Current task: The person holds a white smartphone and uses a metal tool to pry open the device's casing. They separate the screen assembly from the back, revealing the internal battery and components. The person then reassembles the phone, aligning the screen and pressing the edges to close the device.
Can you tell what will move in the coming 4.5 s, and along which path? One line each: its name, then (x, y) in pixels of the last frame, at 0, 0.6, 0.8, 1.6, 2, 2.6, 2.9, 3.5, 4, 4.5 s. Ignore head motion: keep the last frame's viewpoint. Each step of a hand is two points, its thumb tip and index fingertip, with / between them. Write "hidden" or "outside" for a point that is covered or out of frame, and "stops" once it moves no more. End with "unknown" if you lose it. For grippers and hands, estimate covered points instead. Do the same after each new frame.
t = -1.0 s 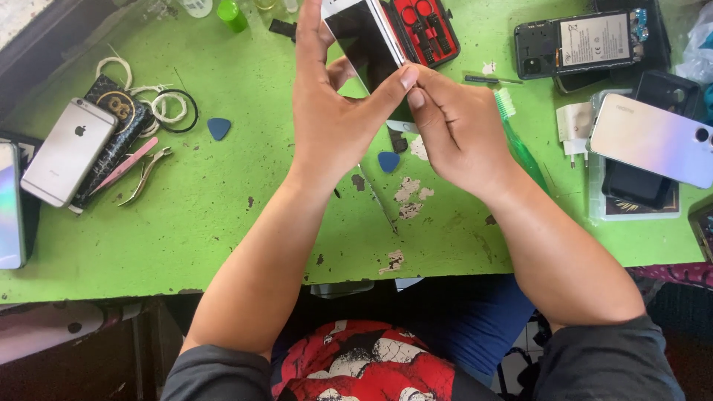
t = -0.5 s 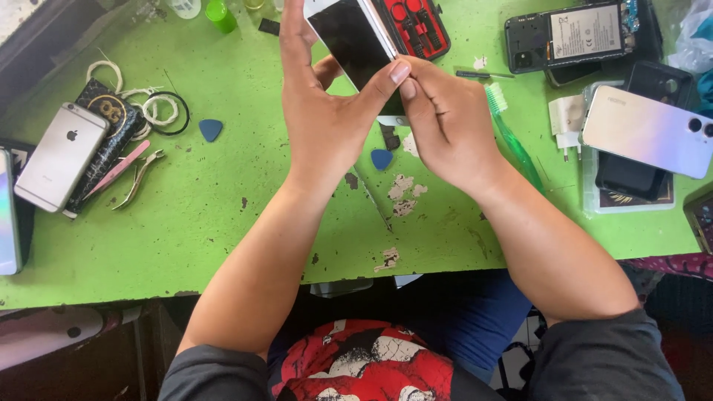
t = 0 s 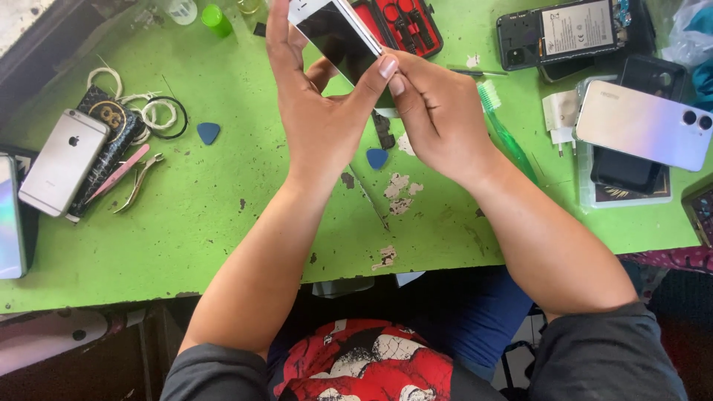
white smartphone with black screen: (344, 46) (282, 63) (287, 68) (274, 70) (287, 80) (274, 158) (272, 159) (271, 159) (266, 162) (263, 161)
blue triangular pry pick: (377, 158) (377, 158) (377, 158) (377, 158) (356, 178) (314, 217) (309, 213) (303, 216) (284, 228) (282, 226)
left hand: (382, 63)/(285, 1) (182, 45)/(282, 12) (190, 39)/(290, 17) (167, 44)/(237, 20) (174, 40)/(257, 5) (180, 142)/(246, 103) (178, 145)/(245, 105) (185, 132)/(246, 100) (181, 133)/(240, 110) (178, 133)/(239, 107)
right hand: (393, 76)/(370, 78) (365, 119)/(360, 81) (367, 122)/(364, 91) (359, 173)/(374, 143) (377, 167)/(380, 159) (321, 219)/(310, 215) (320, 214)/(315, 218) (315, 222)/(308, 221) (295, 232)/(289, 232) (295, 226)/(288, 232)

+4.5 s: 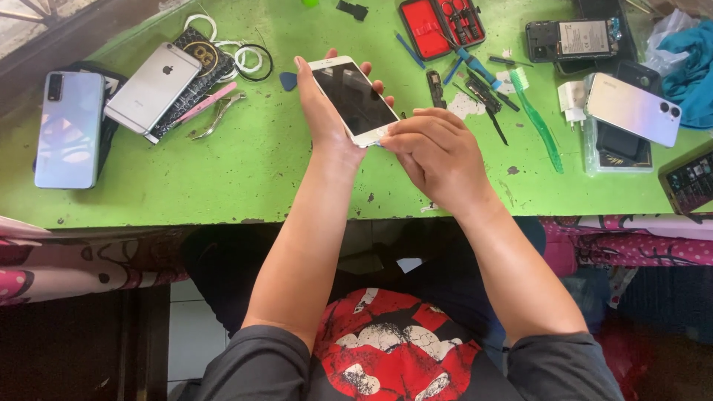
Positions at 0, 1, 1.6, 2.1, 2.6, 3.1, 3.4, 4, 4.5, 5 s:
white smartphone with black screen: (352, 99) (356, 99) (338, 91) (335, 92) (336, 94) (357, 98) (360, 101) stops
blue triangular pry pick: (378, 141) (381, 145) (389, 138) (373, 135) (391, 139) (405, 139) (399, 144) (396, 147) (393, 148) (391, 151)
left hand: (297, 60)/(339, 53) (301, 59)/(340, 51) (273, 90)/(290, 47) (286, 102)/(289, 50) (284, 86)/(290, 51) (299, 72)/(337, 47) (299, 72)/(345, 52) (304, 65)/(346, 55) stops
right hand: (390, 141)/(387, 143) (379, 151)/(384, 154) (397, 138)/(398, 132) (381, 143)/(376, 140) (398, 141)/(401, 134) (414, 146)/(410, 147) (410, 146)/(404, 148) (389, 158)/(398, 164) (392, 151)/(396, 156) (394, 158)/(397, 163)

